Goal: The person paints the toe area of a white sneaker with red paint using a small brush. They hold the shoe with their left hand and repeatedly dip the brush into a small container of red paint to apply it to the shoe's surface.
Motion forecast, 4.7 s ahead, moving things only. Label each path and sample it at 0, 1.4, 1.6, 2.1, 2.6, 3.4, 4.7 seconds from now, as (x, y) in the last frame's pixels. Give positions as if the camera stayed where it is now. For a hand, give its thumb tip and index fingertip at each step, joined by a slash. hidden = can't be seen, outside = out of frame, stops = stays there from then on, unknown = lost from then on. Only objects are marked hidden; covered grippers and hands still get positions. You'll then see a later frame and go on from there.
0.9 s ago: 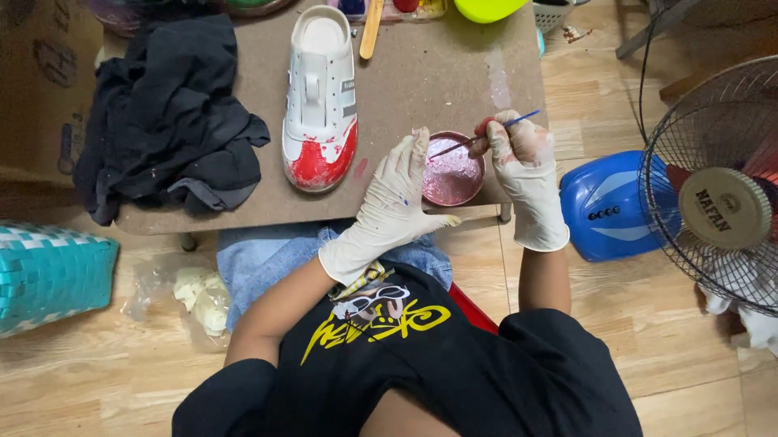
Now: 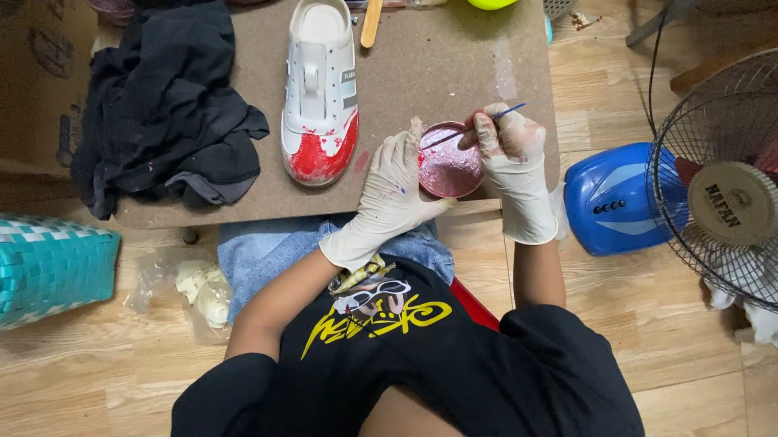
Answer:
thin blue-handled paintbrush: (473, 127) (466, 129) (469, 127) (488, 120) (509, 112) (534, 103) (517, 85)
white sneaker with red toe: (320, 96) (320, 96) (320, 96) (320, 96) (320, 96) (320, 96) (338, 80)
left hand: (451, 201)/(417, 119) (447, 200)/(416, 119) (447, 202)/(417, 119) (451, 203)/(417, 119) (456, 199)/(417, 122) (436, 179)/(395, 114) (314, 23)/(309, 44)
right hand: (476, 112)/(467, 129) (466, 113)/(457, 131) (472, 109)/(463, 128) (495, 96)/(484, 116) (522, 90)/(508, 106) (565, 78)/(545, 98) (557, 72)/(537, 80)

